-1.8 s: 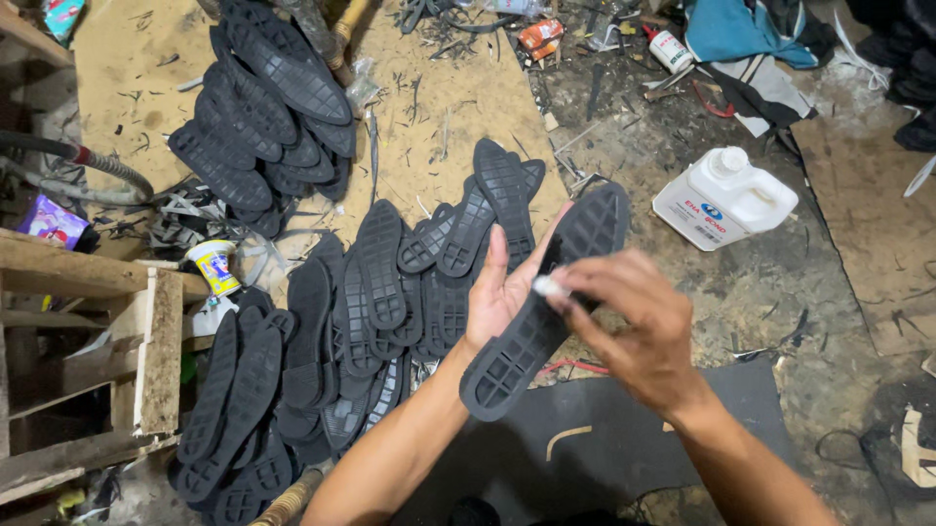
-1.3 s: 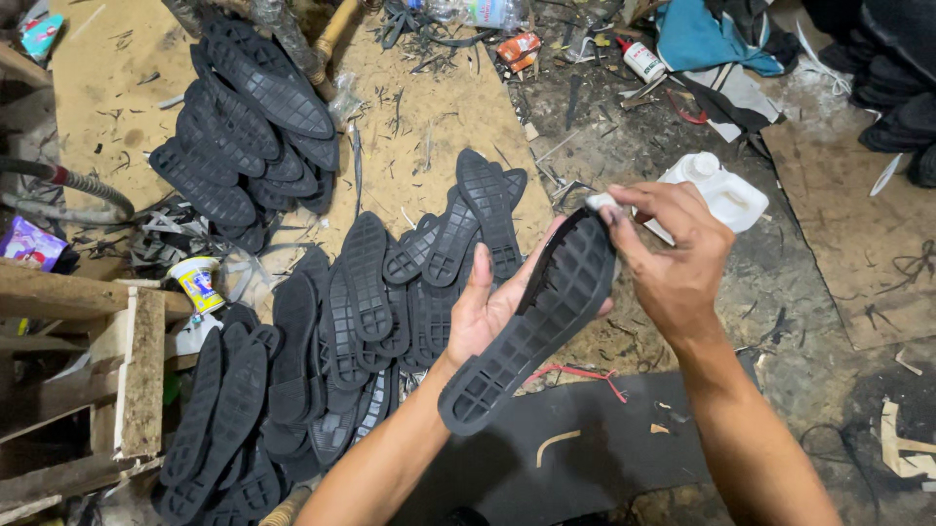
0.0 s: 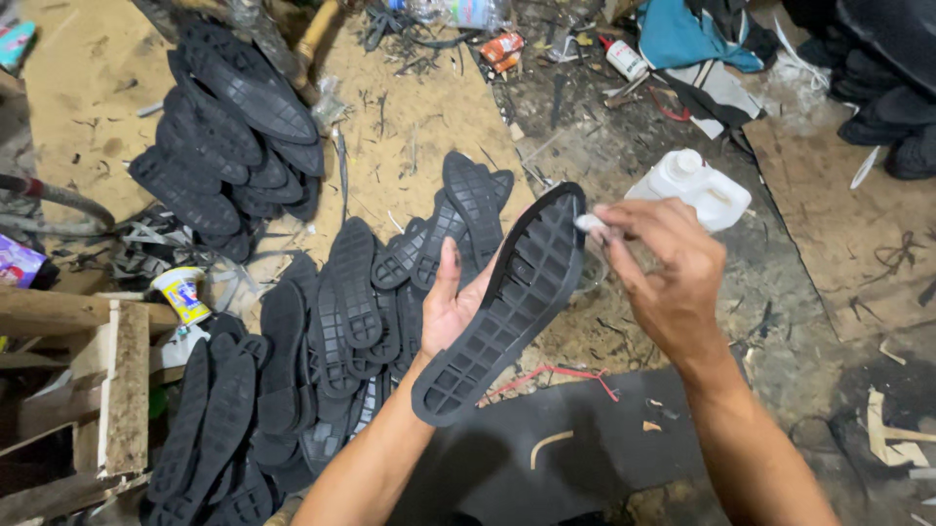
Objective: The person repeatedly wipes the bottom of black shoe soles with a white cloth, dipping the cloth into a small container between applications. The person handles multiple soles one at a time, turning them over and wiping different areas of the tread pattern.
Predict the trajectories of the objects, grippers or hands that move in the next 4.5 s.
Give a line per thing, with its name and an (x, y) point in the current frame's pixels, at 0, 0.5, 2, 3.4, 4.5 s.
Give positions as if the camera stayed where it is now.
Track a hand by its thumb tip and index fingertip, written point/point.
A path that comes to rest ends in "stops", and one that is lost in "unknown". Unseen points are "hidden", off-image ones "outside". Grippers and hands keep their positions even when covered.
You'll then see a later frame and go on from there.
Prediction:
small white cloth: (589, 224) (558, 267) (587, 269) (496, 312) (534, 273)
black shoe sole: (505, 304) (489, 292) (495, 265) (523, 266) (509, 259)
left hand: (441, 245)/(528, 236) (425, 236)/(512, 228) (435, 238)/(494, 212) (461, 237)/(528, 216) (432, 231)/(511, 212)
right hand: (610, 238)/(607, 212) (571, 283)/(571, 260) (591, 275)/(591, 263) (510, 334)/(504, 313) (543, 284)/(540, 268)

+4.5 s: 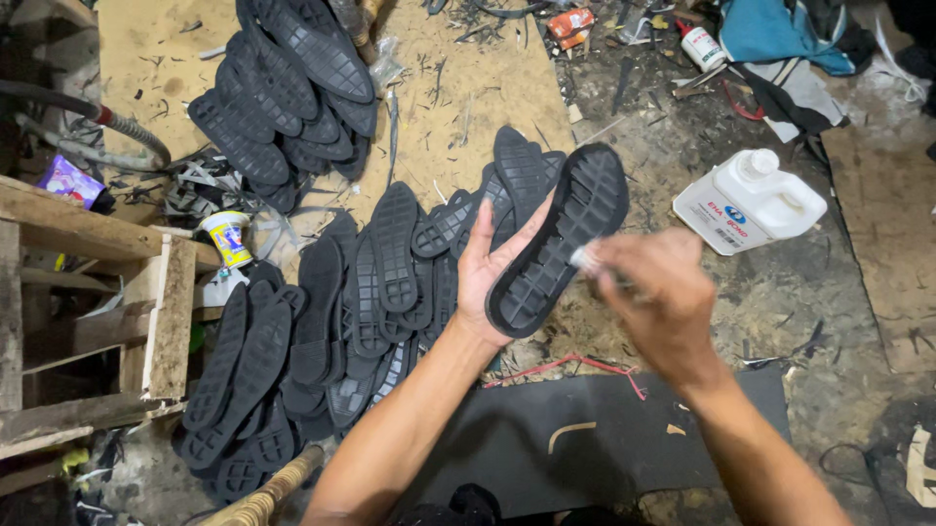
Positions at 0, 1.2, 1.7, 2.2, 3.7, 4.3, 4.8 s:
small white cloth: (584, 259) (611, 215) (601, 220) (603, 260) (628, 260) (638, 225) (623, 213)
black shoe sole: (559, 241) (551, 275) (544, 279) (320, 75) (288, 20) stops
black shoe sole: (521, 175) (521, 175) (521, 175) (521, 175) (475, 199) (566, 257) (585, 277)
left hand: (480, 203)/(565, 193) (490, 217)/(576, 220) (494, 218)/(566, 221) (271, 82)/(304, 58) (421, 156)/(485, 133) (540, 223)/(593, 213) (562, 247)/(605, 238)
right hand: (591, 271)/(591, 253) (631, 217)/(635, 197) (601, 233)/(601, 214) (620, 271)/(618, 246) (628, 266)/(631, 252) (650, 242)/(657, 220) (629, 224)/(637, 200)

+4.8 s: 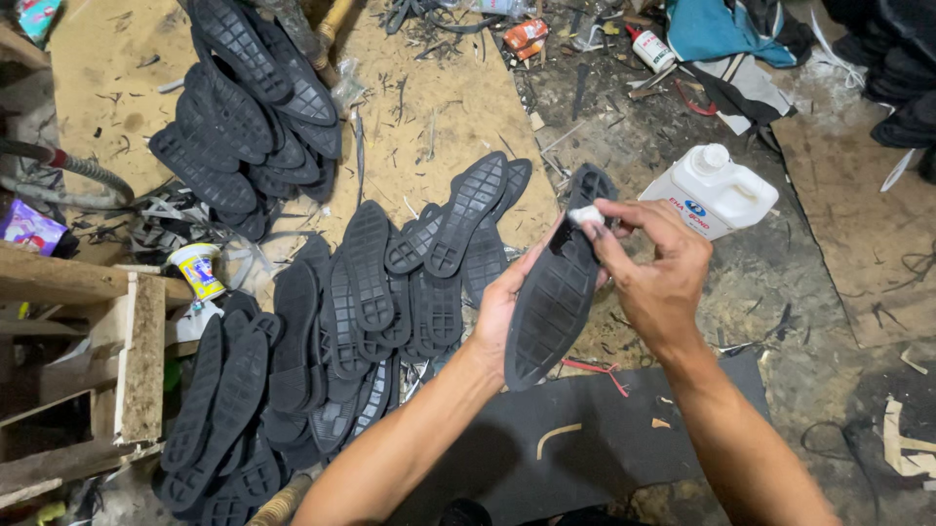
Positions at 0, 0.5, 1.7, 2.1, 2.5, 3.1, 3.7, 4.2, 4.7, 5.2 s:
small white cloth: (585, 216) (530, 280) (498, 332) (504, 325) (538, 281) (601, 260) (521, 305) (537, 295) (551, 275) (609, 211)
black shoe sole: (557, 281) (548, 271) (500, 239) (498, 240) (507, 239) (496, 253) (507, 254) (512, 260) (521, 267) (526, 273)
left hand: (532, 253)/(573, 241) (523, 232)/(564, 225) (459, 201)/(512, 191) (457, 201)/(512, 188) (469, 202)/(530, 187) (464, 211)/(526, 193) (479, 215)/(519, 189) (485, 219)/(533, 193) (492, 234)/(545, 195) (494, 244)/(553, 203)
right hand: (592, 226)/(598, 202) (540, 299)/(546, 275) (513, 346)/(513, 325) (516, 344)/(518, 327) (550, 299)/(549, 283) (602, 268)/(602, 253) (531, 328)/(531, 303) (550, 312)/(550, 296) (567, 282)/(570, 269) (615, 232)/(620, 208)

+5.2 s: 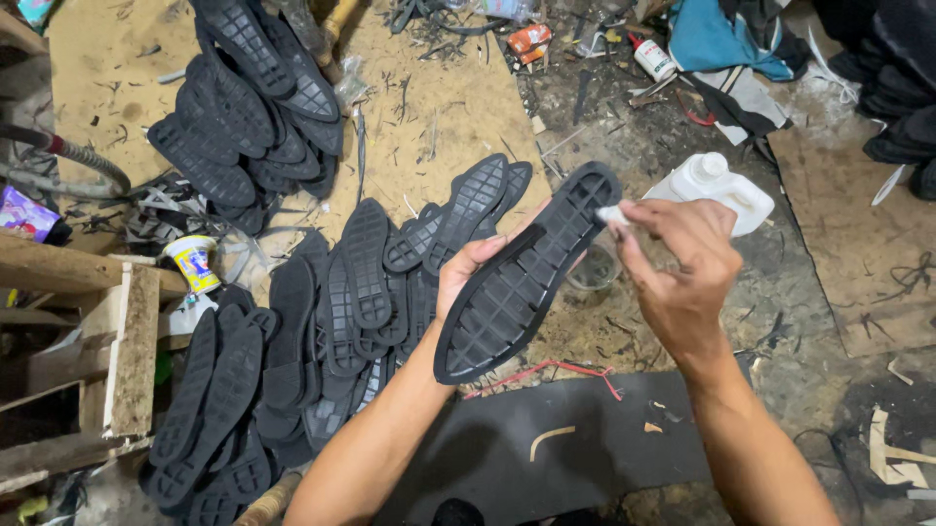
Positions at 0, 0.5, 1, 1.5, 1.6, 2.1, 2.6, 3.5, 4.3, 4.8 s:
small white cloth: (610, 215) (607, 230) (639, 190) (608, 199) (592, 213) (565, 231) (598, 216) (578, 226) (588, 201) (595, 224)
left hand: (494, 245)/(554, 206) (490, 245)/(555, 194) (497, 264)/(569, 208) (506, 266)/(578, 217) (506, 264)/(577, 215) (492, 227)/(565, 219) (486, 215)/(567, 209) (475, 219)/(558, 222) (478, 230)/(565, 229) (462, 227)/(544, 222)
right hand: (614, 236)/(621, 212) (621, 241)/(626, 224) (643, 200)/(659, 185) (612, 214)/(624, 195) (598, 226)/(606, 209) (567, 255)/(575, 243) (609, 232)/(617, 208) (586, 235)/(594, 216) (600, 214)/(605, 193) (605, 233)/(608, 213)

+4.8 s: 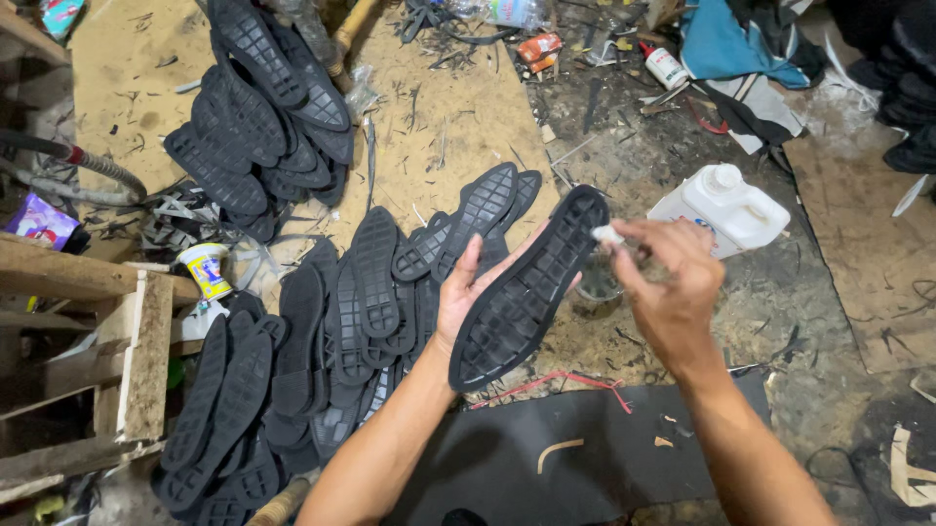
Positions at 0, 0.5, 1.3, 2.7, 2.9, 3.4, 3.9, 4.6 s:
small white cloth: (605, 235) (570, 296) (595, 278) (592, 278) (600, 302) (613, 266) (610, 274) (531, 285)
black shoe sole: (528, 289) (420, 253) (272, 65) stops
black shoe sole: (475, 221) (475, 221) (475, 221) (520, 250) (520, 275) (452, 249) (476, 262) (543, 282)
left hand: (471, 237)/(554, 232) (369, 210)/(417, 204) (476, 272)/(454, 228) (453, 193)/(483, 187) (462, 214)/(509, 178) (397, 231)/(444, 161) (454, 219)/(485, 202) (524, 250)/(547, 217)
right hand: (615, 245)/(618, 225) (585, 307)/(584, 279) (603, 289)/(605, 263) (604, 285)/(599, 264) (614, 301)/(602, 284) (619, 272)/(620, 254) (611, 282)/(612, 269) (541, 297)/(543, 271)

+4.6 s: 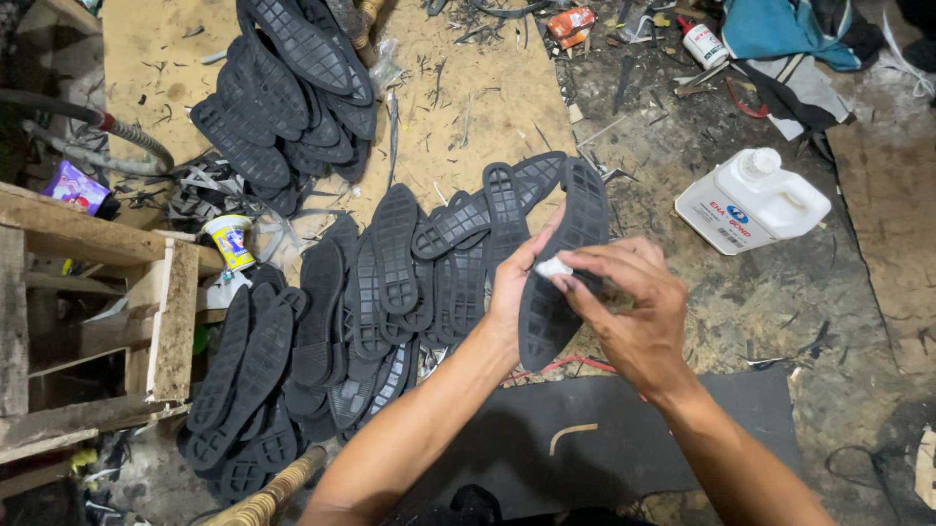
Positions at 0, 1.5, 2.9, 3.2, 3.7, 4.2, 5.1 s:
small white cloth: (553, 267) (562, 279) (538, 306) (583, 265) (600, 247) (649, 185) (651, 185)
black shoe sole: (563, 266) (529, 237) (560, 286) (562, 293) (567, 299) stops
left hand: (545, 232)/(571, 199) (501, 201)/(544, 183) (511, 209)/(587, 191) (510, 217)/(588, 201) (517, 212)/(609, 204) (517, 218)/(619, 207) (515, 218)/(617, 208)
right hand: (562, 280)/(565, 254) (573, 295)/(576, 277) (547, 324)/(553, 300) (589, 276)/(599, 256) (609, 261)/(616, 240) (655, 201)/(668, 180) (659, 198)/(674, 177)

